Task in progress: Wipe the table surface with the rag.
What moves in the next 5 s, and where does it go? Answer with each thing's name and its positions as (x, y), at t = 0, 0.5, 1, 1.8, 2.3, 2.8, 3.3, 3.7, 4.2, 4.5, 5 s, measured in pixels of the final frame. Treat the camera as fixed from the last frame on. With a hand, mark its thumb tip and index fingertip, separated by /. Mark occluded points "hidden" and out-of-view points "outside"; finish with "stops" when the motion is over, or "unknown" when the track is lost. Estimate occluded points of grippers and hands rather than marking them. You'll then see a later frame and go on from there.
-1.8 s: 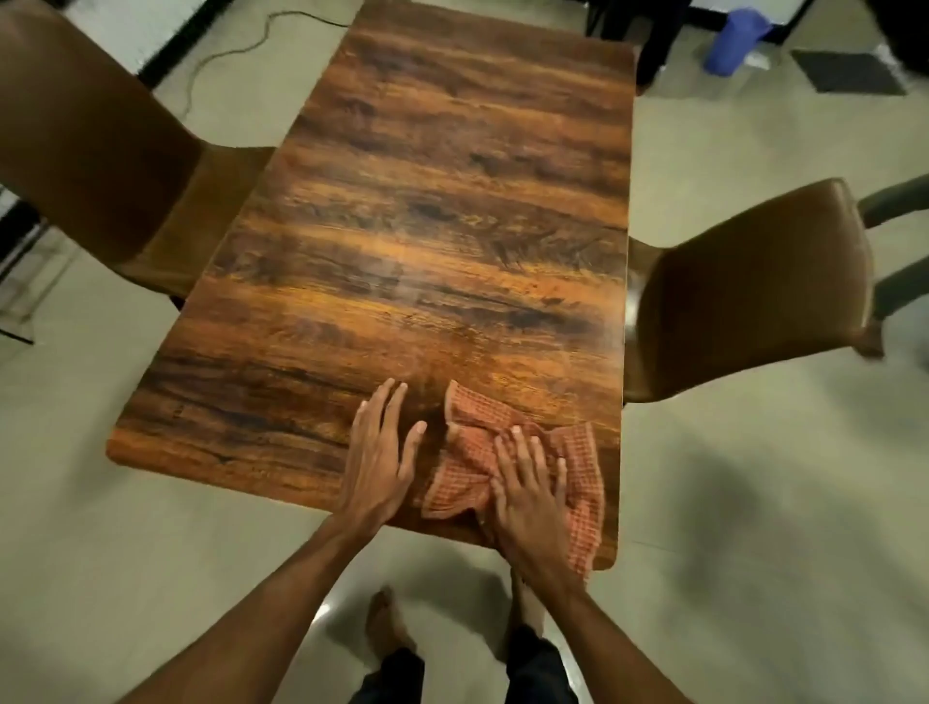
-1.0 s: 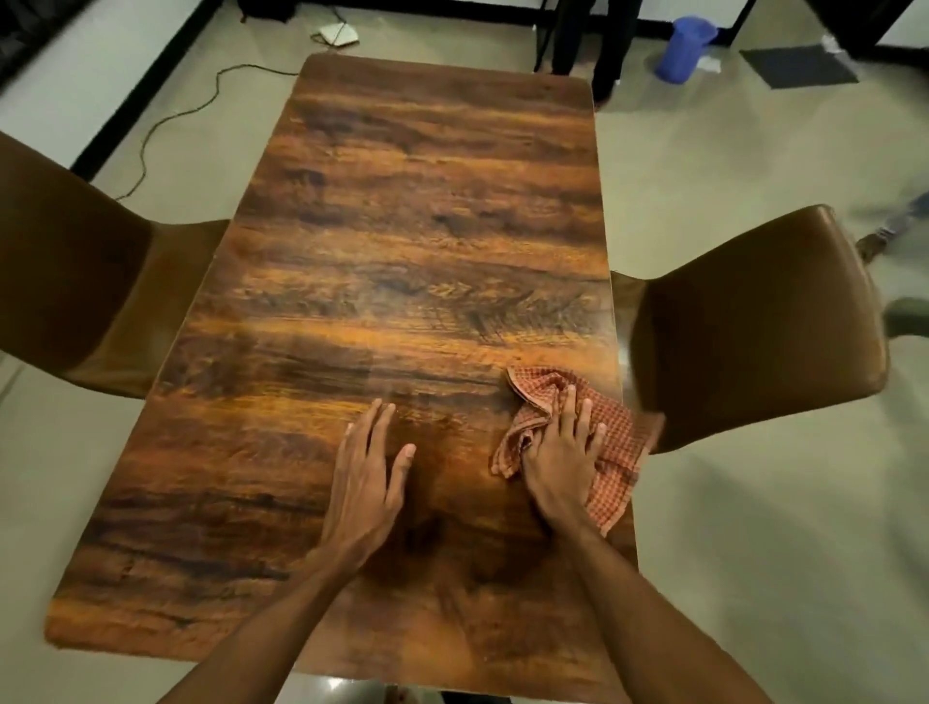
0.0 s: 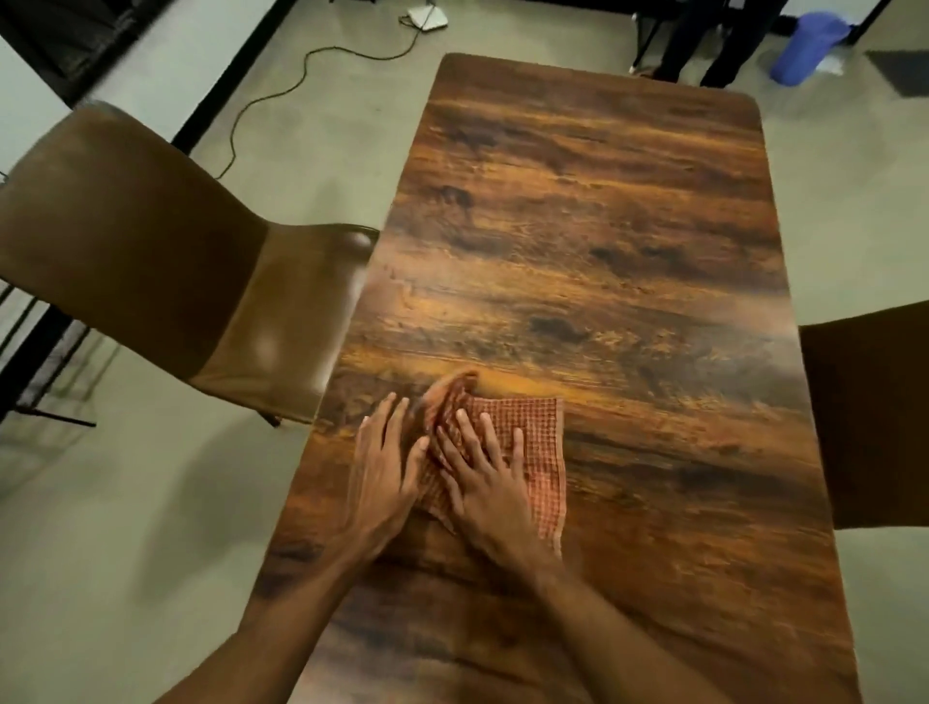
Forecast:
orange checkered rag: (491, 457) (408, 353) (501, 357) (421, 271) (449, 269) (476, 250) (552, 312) (634, 372) (693, 426) (528, 462) (374, 521)
left hand: (418, 437)/(405, 401) (305, 377)/(296, 348) (353, 364)/(347, 330) (365, 283)/(352, 256) (381, 271)/(376, 246) (361, 247)/(363, 223) (457, 296)/(455, 265) (604, 354)/(589, 319) (575, 398)/(558, 361) (476, 446)/(463, 404) (285, 523)/(284, 470)
right hand: (447, 478)/(444, 432) (386, 358)/(396, 324) (471, 356)/(496, 323) (388, 272)/(397, 245) (429, 261)/(439, 235) (454, 235)/(475, 217) (528, 310)/(545, 284) (612, 372)/(621, 338) (667, 417)/(680, 382) (492, 477)/(497, 430) (340, 528)/(363, 478)

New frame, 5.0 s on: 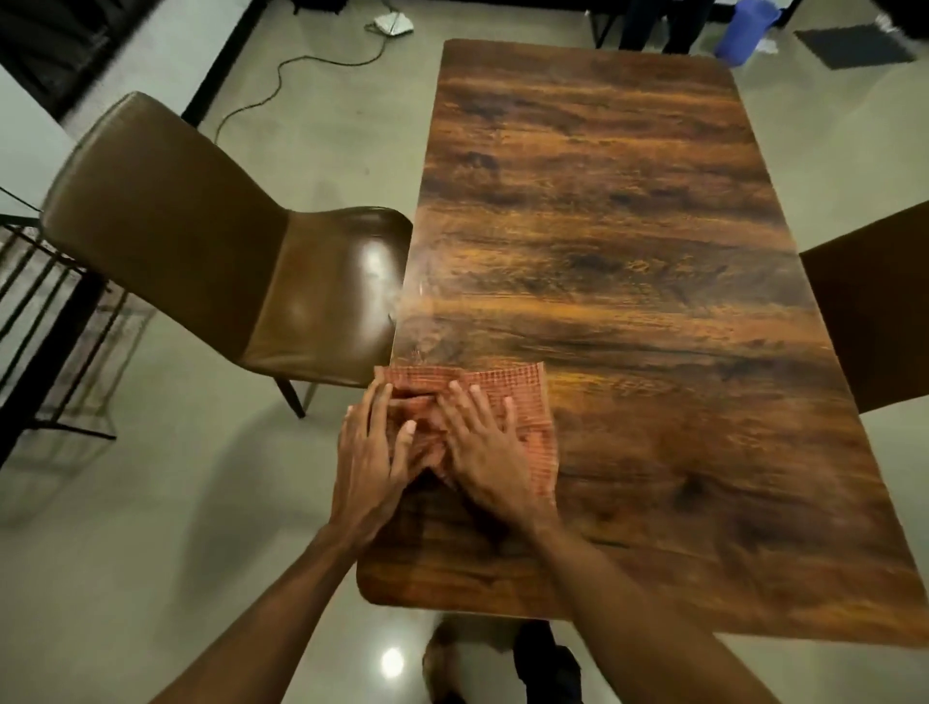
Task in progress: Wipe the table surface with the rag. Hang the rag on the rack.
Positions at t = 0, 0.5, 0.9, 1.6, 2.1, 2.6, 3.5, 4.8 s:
orange checkered rag: (467, 428) (559, 487) (564, 546) (794, 569) (716, 517) (644, 479) (665, 404) (18, 399)
left hand: (406, 421)/(389, 385) (402, 466)/(387, 422) (453, 494)/(437, 448) (657, 523)/(620, 464) (712, 498)/(671, 450) (598, 465)/(560, 427) (627, 384)/(608, 347) outside
right hand: (443, 432)/(447, 398) (530, 482)/(545, 439) (541, 552)/(558, 498) (753, 577)/(747, 529) (705, 534)/(686, 487) (624, 486)/(600, 445) (695, 369)/(701, 349) (85, 332)/(75, 326)

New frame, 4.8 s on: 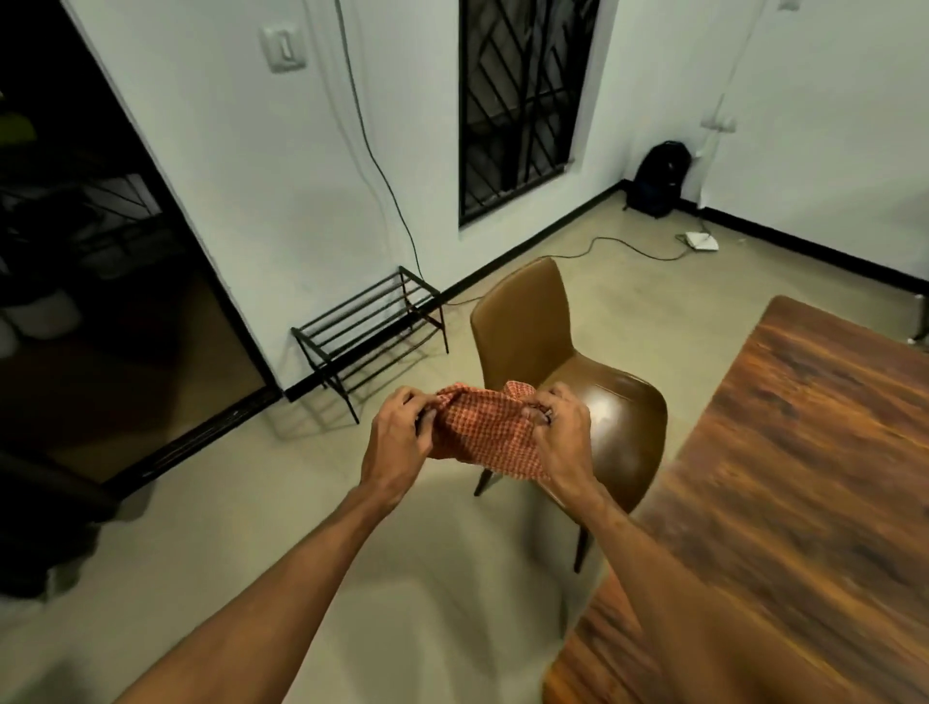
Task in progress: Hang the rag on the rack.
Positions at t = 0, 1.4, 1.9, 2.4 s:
orange checkered rag: (486, 428) (360, 302) (366, 333) (370, 336)
left hand: (429, 412)/(435, 401) (337, 312)/(338, 309) (352, 346)/(347, 341) (354, 344)/(350, 336)
right hand: (528, 411)/(523, 404) (381, 292)/(377, 292) (381, 330)/(379, 322) (384, 336)/(378, 325)

